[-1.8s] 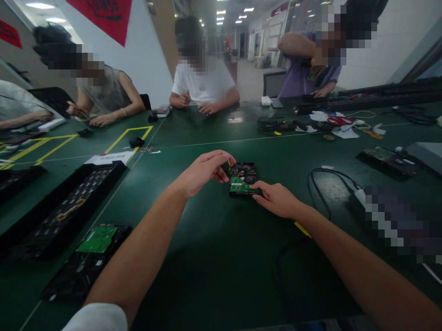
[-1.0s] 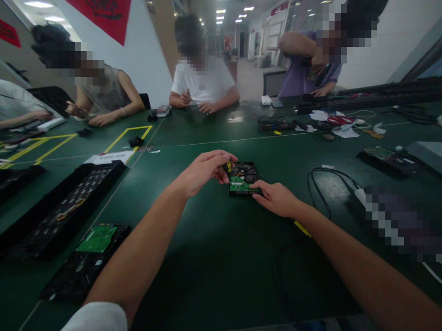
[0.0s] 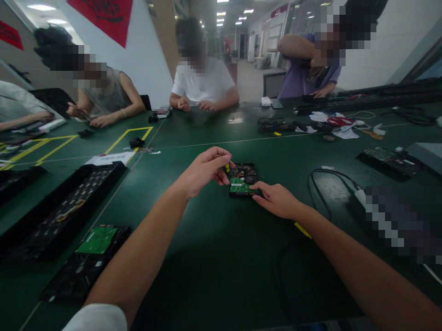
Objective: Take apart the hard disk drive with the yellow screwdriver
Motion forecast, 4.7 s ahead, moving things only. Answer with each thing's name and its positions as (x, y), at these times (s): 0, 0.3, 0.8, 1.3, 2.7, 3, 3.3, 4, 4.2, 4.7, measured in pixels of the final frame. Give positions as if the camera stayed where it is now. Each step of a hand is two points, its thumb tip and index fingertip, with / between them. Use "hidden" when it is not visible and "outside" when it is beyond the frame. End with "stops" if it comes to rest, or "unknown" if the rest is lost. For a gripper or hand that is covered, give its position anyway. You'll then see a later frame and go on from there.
left hand: (233, 156)/(232, 157) (229, 154)/(231, 158) (231, 154)/(236, 159) (235, 157)/(235, 160) (236, 159)/(239, 163) stops
right hand: (255, 195)/(251, 187) (254, 195)/(251, 188) (255, 195)/(251, 187) (254, 195)/(251, 188) (255, 190)/(251, 186) (255, 191)/(253, 185) (255, 191)/(255, 186) (255, 187)/(256, 186) stops

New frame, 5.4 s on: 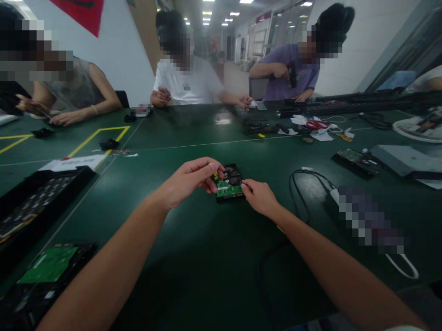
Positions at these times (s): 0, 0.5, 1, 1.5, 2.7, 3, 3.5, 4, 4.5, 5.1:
yellow and black screwdriver: (215, 177) (217, 173) (223, 171) (222, 167) (214, 169) (212, 173) (213, 171) (212, 169) (213, 174) (215, 171)
left hand: (219, 164)/(224, 169) (221, 163)/(226, 168) (233, 158)/(226, 159) (225, 158)/(228, 156) (219, 158)/(223, 158) (223, 157)/(223, 166) (220, 158)/(221, 163) (217, 157)/(221, 161) (225, 159)/(221, 163) (221, 157)/(219, 159)

